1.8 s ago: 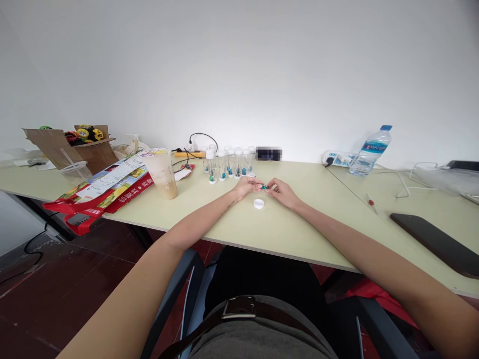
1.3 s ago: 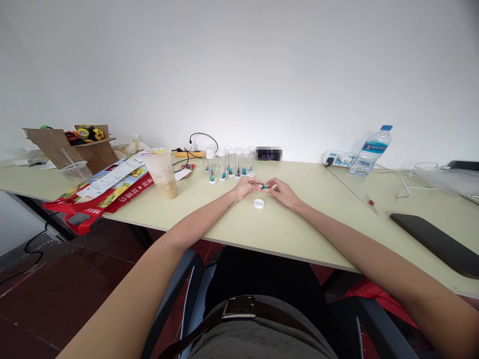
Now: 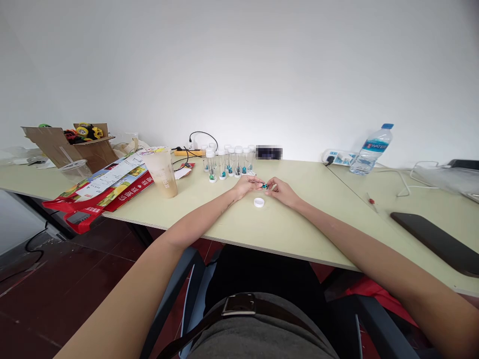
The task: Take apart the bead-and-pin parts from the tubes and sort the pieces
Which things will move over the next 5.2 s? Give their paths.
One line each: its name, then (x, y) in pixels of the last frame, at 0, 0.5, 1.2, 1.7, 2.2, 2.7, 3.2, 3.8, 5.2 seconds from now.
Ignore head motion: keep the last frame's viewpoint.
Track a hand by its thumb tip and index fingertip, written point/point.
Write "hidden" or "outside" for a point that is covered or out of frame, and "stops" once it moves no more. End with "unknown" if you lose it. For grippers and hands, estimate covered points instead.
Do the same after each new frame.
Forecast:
teal bead-and-pin assembly: (265, 185) (265, 185) (262, 181) (262, 180) (265, 184) (270, 179) (266, 185) (265, 188) (272, 173)
clear plastic tube: hidden hidden hidden hidden hidden hidden hidden (258, 189) (264, 173)
left hand: (263, 184)/(264, 180) (263, 180)/(264, 180) (261, 181)/(261, 179) (262, 181)/(261, 178) (267, 186)/(267, 182) (266, 176)/(262, 174) (272, 185)/(268, 184) (271, 186)/(272, 190) (277, 181)/(265, 166)
right hand: (266, 190)/(267, 188) (271, 180)/(269, 189) (274, 178)/(266, 187) (275, 177)/(264, 181) (266, 185)/(268, 192) (272, 180)/(270, 186) (268, 184)/(267, 192) (280, 176)/(277, 179) (295, 162)/(287, 161)

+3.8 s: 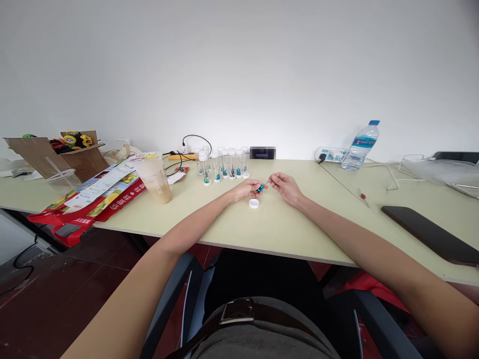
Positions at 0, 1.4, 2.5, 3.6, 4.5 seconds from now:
teal bead-and-pin assembly: (260, 188) (266, 174) hidden hidden hidden
white tube cap: (254, 203) (254, 203) (254, 203) (267, 178) (266, 182)
clear plastic tube: (252, 190) (257, 174) (255, 174) (258, 180) (257, 183)
left hand: (265, 186)/(266, 190) (270, 182)/(258, 167) (267, 178)/(258, 167) (265, 188)/(262, 180) (264, 192)/(261, 183)
right hand: (274, 176)/(271, 180) (286, 162)/(279, 161) (266, 187)/(259, 176) (266, 182)/(264, 175) (265, 186)/(259, 177)

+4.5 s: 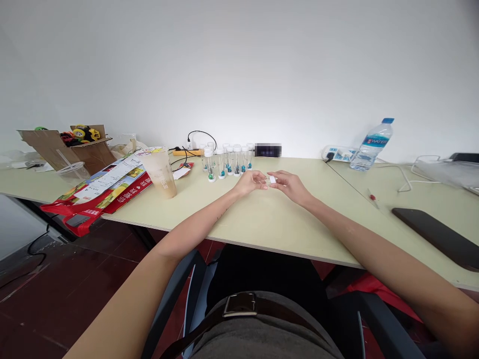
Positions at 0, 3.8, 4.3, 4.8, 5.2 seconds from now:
clear tube with white base: hidden (245, 159) (245, 159) (245, 160) (264, 167)
clear tube with white base: hidden (250, 155) (250, 155) (250, 156) (257, 168)
white tube cap: hidden (246, 149) (246, 149) (246, 148) (269, 155)
teal bead part: hidden (244, 168) (244, 168) (244, 167) (262, 172)
teal bead part: hidden (250, 163) (250, 163) (250, 163) (255, 173)

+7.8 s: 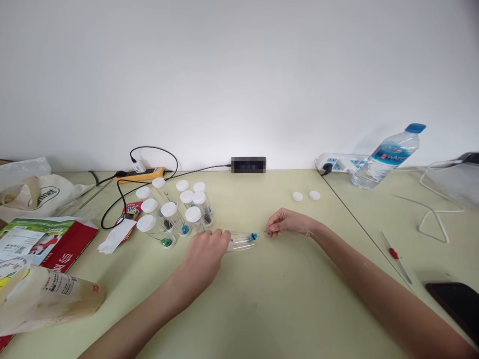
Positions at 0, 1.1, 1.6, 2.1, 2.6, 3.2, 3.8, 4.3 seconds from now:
clear tube with white base: (238, 245) (245, 236) (226, 242) (244, 241) (261, 244) hidden hidden hidden
clear tube with white base: (237, 238) (241, 225) (223, 234) (241, 231) (249, 231) hidden hidden hidden
teal bead part: (253, 237) hidden (243, 238) stops
clear tube with white base: (197, 222) (197, 222) (197, 222) (197, 222) (197, 222) (199, 225) (222, 257) (216, 254)
white tube cap: (193, 213) (193, 213) (193, 213) (193, 213) (193, 213) (194, 213) (248, 262) (304, 182)
left hand: (210, 252)/(224, 245) (214, 234)/(229, 217) (208, 240)/(216, 229) (214, 247)/(228, 231) (262, 265)/(254, 239) (204, 219)/(185, 213) (239, 261)/(239, 261) (238, 254)/(230, 247)
right hand: (270, 230)/(269, 235) (254, 239)/(240, 242) (257, 222)/(259, 228) (255, 219)/(248, 226) (258, 225)/(257, 218) (300, 183)/(305, 160) (235, 283)/(239, 260) (298, 184)/(304, 182)

